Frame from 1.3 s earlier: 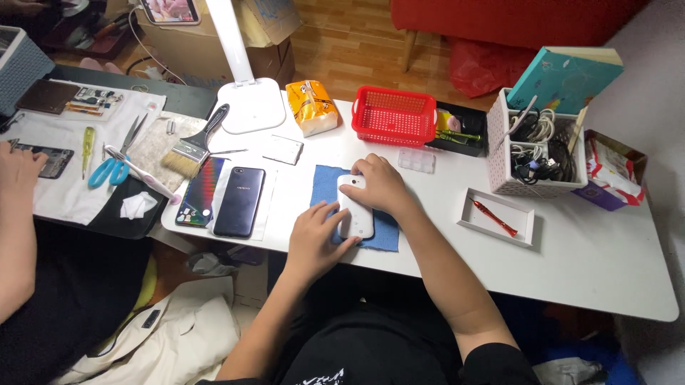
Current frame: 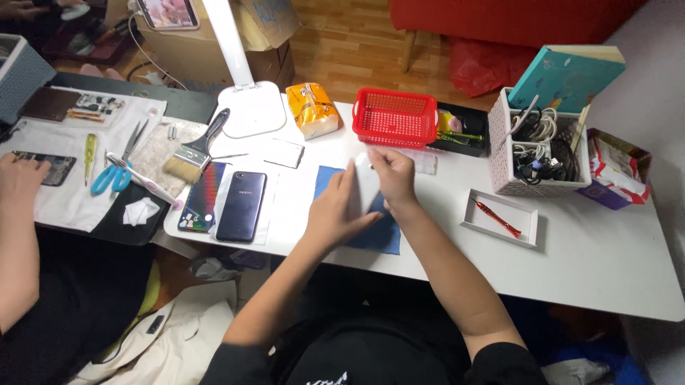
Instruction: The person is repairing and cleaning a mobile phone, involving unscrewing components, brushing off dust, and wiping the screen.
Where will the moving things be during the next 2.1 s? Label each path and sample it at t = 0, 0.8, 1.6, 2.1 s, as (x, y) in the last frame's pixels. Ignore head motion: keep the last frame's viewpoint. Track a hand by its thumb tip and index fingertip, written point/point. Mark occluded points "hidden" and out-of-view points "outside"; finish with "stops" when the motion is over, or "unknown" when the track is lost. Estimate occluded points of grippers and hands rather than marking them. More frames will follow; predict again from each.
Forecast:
white smartphone: (364, 187) (368, 152) (368, 153) (361, 150)
left hand: (379, 219)/(351, 161) (379, 153)/(380, 132) (382, 155)/(379, 132) (360, 135)/(375, 143)
right hand: (369, 149)/(366, 154) (382, 140)/(390, 121) (376, 145)/(388, 121) (356, 162)/(370, 125)

